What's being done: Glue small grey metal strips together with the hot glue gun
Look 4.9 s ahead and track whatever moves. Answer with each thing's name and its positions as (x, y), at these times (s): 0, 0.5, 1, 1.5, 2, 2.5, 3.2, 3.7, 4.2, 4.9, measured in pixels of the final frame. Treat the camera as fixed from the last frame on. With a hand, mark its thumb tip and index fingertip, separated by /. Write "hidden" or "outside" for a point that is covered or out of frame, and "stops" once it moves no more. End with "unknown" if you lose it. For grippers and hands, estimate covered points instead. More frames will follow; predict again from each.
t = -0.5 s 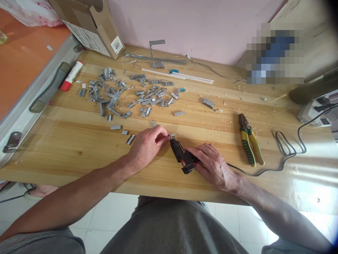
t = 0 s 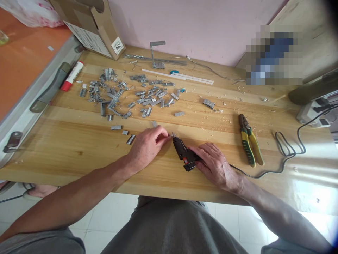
black hot glue gun: (184, 152) (191, 147) (186, 150) (180, 153) (179, 154) (182, 150) (196, 134) (193, 133) (193, 136) (197, 142)
left hand: (167, 137)/(166, 138) (167, 135)/(169, 133) (166, 136)/(167, 137) (163, 134)/(167, 135) (158, 126)/(160, 129) (157, 124)/(158, 130) (168, 137)/(163, 136) (167, 136)/(165, 136) (168, 136)/(165, 137) (168, 136)/(167, 138)
right hand: (195, 158)/(187, 148) (200, 156)/(192, 143) (196, 157)/(189, 145) (192, 159)/(183, 148) (190, 159)/(181, 149) (191, 158)/(185, 147) (200, 145)/(200, 143) (198, 142)/(204, 144) (198, 145)/(205, 148) (197, 151)/(196, 146)

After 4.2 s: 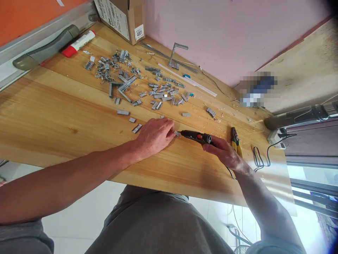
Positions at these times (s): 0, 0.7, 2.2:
black hot glue gun: (197, 137) (199, 143) (201, 144)
right hand: (202, 146)/(205, 149) (200, 151)/(197, 146) (202, 154)/(199, 143)

